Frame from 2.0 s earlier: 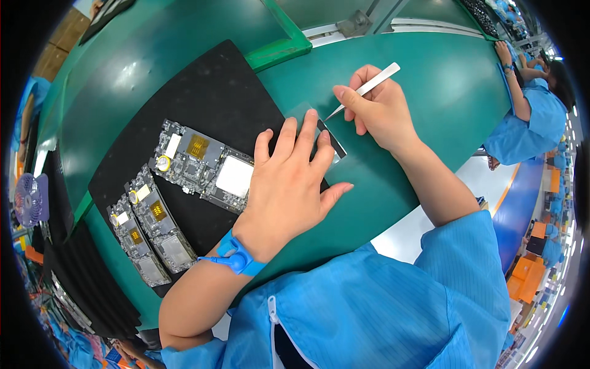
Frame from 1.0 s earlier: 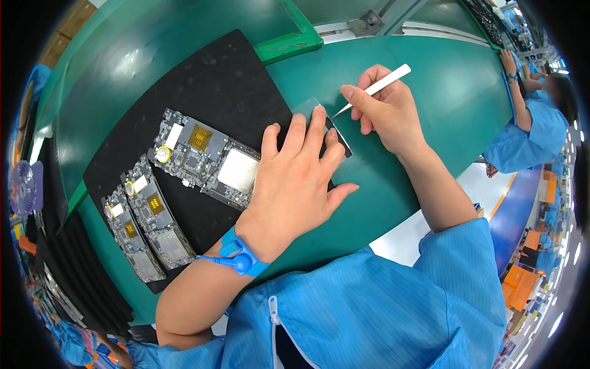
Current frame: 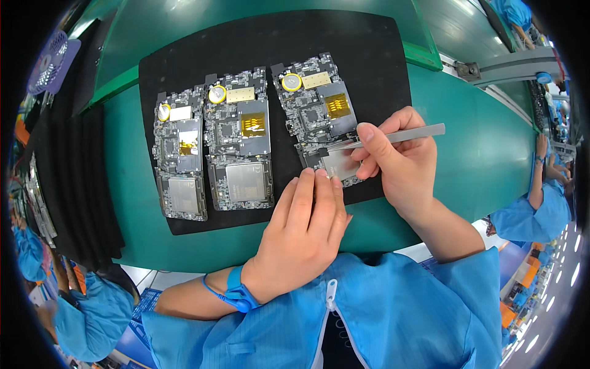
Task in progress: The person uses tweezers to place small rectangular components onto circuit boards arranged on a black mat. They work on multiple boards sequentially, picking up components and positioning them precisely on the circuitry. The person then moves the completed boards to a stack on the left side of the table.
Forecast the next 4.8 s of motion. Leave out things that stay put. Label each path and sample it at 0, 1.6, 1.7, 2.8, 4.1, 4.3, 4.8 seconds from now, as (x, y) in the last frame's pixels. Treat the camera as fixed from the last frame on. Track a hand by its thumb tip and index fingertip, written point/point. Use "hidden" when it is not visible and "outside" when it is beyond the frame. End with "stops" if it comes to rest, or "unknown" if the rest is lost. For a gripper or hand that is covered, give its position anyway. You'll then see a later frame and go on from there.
silver tweezers: (392, 137) (384, 166) (385, 169) (462, 141) (463, 140) (465, 144) (424, 159)
small black pad: hidden hidden hidden (424, 141) (426, 141) (427, 142) (366, 158)
left hand: (335, 218)/(334, 184) (339, 223)/(332, 188) (339, 222)/(332, 188) (413, 197)/(424, 156) (414, 196)/(425, 157) (415, 196)/(427, 157) (236, 230)/(241, 201)
right hand: (366, 127)/(381, 132) (346, 160)/(369, 155) (344, 161)/(368, 158) (454, 128)/(457, 136) (455, 127)/(459, 135) (458, 131)/(463, 136) (426, 139)/(432, 149)

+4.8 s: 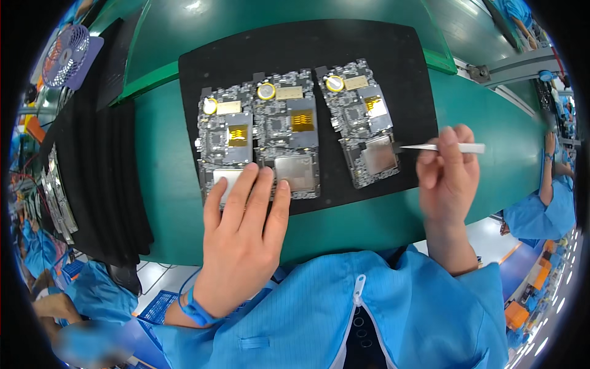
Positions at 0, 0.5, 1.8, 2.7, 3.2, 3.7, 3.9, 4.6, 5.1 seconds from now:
silver tweezers: (444, 148) (374, 141) (375, 153) (362, 194) (353, 198) (426, 162) (446, 147) (474, 134) (474, 135)
circuit board with coin cell: (288, 134) (305, 131) stops
small black pad: (396, 148) (307, 157) (310, 155) (308, 158) (307, 157) hidden hidden hidden hidden
left hand: (278, 219)/(285, 189) (314, 214)/(316, 190) (316, 207)/(316, 192) (323, 219)/(319, 190) (322, 220)/(317, 188) (322, 218)/(320, 186) (316, 216)/(316, 181) (430, 183)/(445, 147) (431, 183)/(444, 147)
right hand: (445, 130)/(450, 139) (354, 129)/(375, 133) (349, 143)/(375, 144) (317, 175)/(338, 188) (317, 176)/(334, 182) (412, 148)/(429, 151) (450, 134)/(454, 137) (466, 125)/(470, 131) (466, 125)/(470, 130)

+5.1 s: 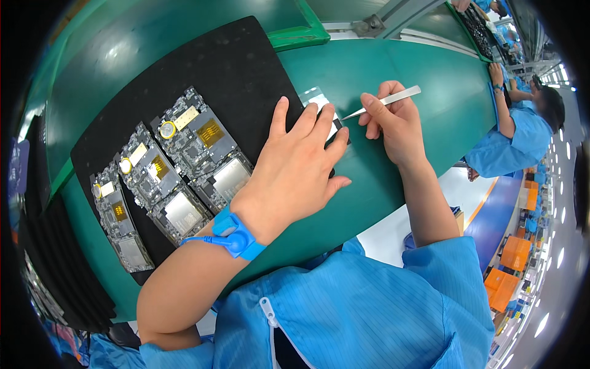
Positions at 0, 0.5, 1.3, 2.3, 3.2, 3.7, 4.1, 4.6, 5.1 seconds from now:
silver tweezers: (383, 101) (394, 103) (179, 208) (180, 211) (187, 248) (214, 208) (342, 59) (116, 142) (37, 235)
black foam mat with three circuit boards: (189, 144) (189, 144) (189, 144) (189, 144) (189, 144) (189, 144) (189, 144) (95, 176) (40, 273)
circuit board with coin cell: (162, 184) (162, 184) (162, 184) (162, 184) (162, 184) (162, 184) (162, 184) (74, 217) (39, 282)
small black pad: (338, 124) (349, 109) (164, 237) (171, 232) (173, 229) (174, 227) hidden hidden hidden
left hand: (341, 177)/(344, 132) (319, 221)/(309, 156) (198, 264)/(180, 250) (194, 264)/(182, 255) (196, 268)/(184, 253) (201, 269)/(184, 252) (158, 296)/(134, 259) (67, 318)/(70, 310) unknown
right hand: (367, 95)/(378, 97) (392, 89)/(398, 101) (163, 210)/(182, 195) (167, 211)/(181, 199) (172, 247)/(186, 253) (199, 197)/(217, 182) (329, 67)/(330, 68) outside/(283, 2) (41, 258)/(47, 245)

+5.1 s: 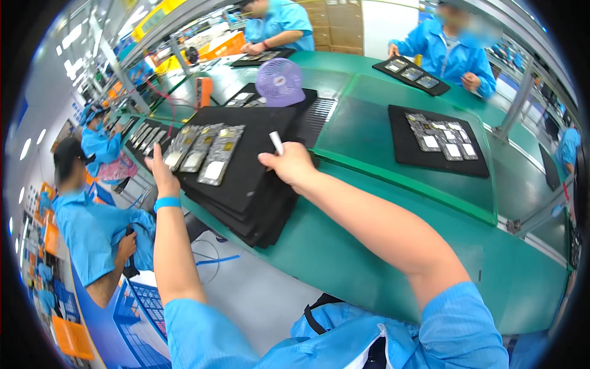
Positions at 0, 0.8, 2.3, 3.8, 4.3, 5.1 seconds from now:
silver tweezers: (278, 148) (425, 164) (500, 264) (497, 253) (459, 226) (459, 227)
black foam mat with three circuit boards: (226, 152) (248, 161) stops
black foam mat with three circuit boards: (438, 138) (438, 144) (397, 227) stops
small black pad: hidden hidden (475, 267) (476, 257) (430, 238) (430, 239)
left hand: (152, 149)/(154, 148) (233, 131)/(226, 106) (459, 293)/(475, 276) (452, 307)/(468, 276) (428, 285)/(434, 255) (430, 284)/(436, 256)
right hand: (262, 156)/(273, 161) (433, 166)/(435, 166) (494, 254)/(493, 263) (496, 243)/(497, 249) (451, 219)/(455, 225) (451, 220)/(456, 226)

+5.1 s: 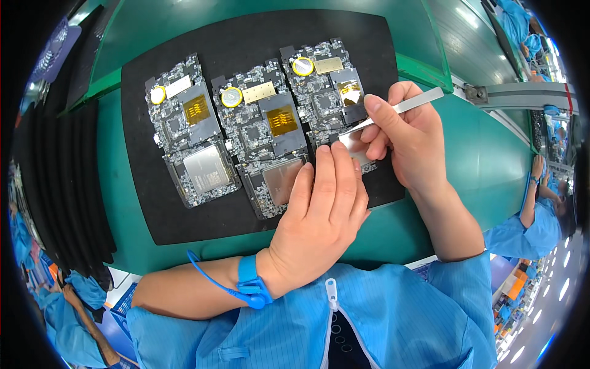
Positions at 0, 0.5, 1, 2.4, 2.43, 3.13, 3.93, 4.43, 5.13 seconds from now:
silver tweezers: (394, 110) (405, 143) (395, 154) (465, 178) (465, 179) (473, 183) (348, 158) (350, 159) (343, 183)
small black pad: hidden hidden hidden (429, 178) (429, 178) (438, 179) (273, 172) stops
left hand: (354, 210)/(353, 167) (350, 215)/(350, 171) (351, 214)/(344, 171) (406, 226)/(428, 186) (406, 226)/(428, 186) (412, 226)/(430, 186) (310, 243)/(295, 200) (310, 241)/(296, 199) (305, 251)/(294, 201)
right hand: (373, 97)/(386, 105) (373, 131)/(400, 130) (356, 143)/(382, 141) (456, 165)/(463, 171) (456, 165)/(464, 171) (471, 169)/(477, 175) (321, 144)/(351, 144) (322, 145)/(350, 146) (307, 173)/(339, 171)

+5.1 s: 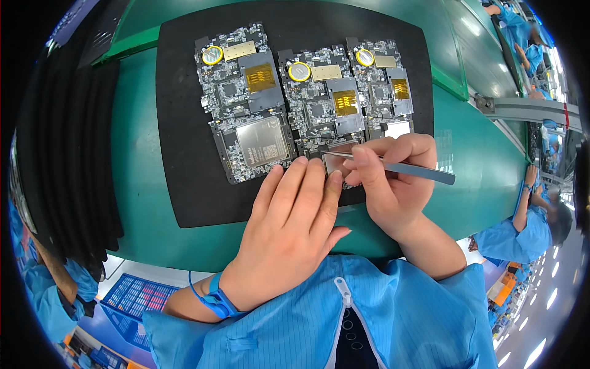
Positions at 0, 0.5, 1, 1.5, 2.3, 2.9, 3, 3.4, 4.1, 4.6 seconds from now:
silver tweezers: (390, 165) (399, 165) (478, 179) (471, 180) (471, 181) (411, 141) (358, 121) (326, 124) (322, 122) (324, 134)
small black pad: hidden hidden hidden (441, 177) (442, 177) (341, 146) (271, 138) (246, 140) (246, 140) (242, 138)
left hand: (337, 234)/(335, 182) (334, 231)/(331, 182) (427, 218)/(445, 188) (418, 220)/(438, 181) (417, 220)/(437, 180) (307, 222)/(289, 166) (287, 219)/(257, 163) (301, 218)/(268, 170) (298, 219)/(265, 173) (301, 235)/(265, 174)
right hand: (357, 154)/(386, 154) (372, 152)/(397, 153) (478, 167)/(478, 173) (466, 169)/(468, 177) (465, 169)/(469, 177) (409, 121)/(413, 129) (341, 102)/(359, 110) (291, 108)/(320, 112) (287, 109)/(316, 111) (283, 122)/(313, 120)

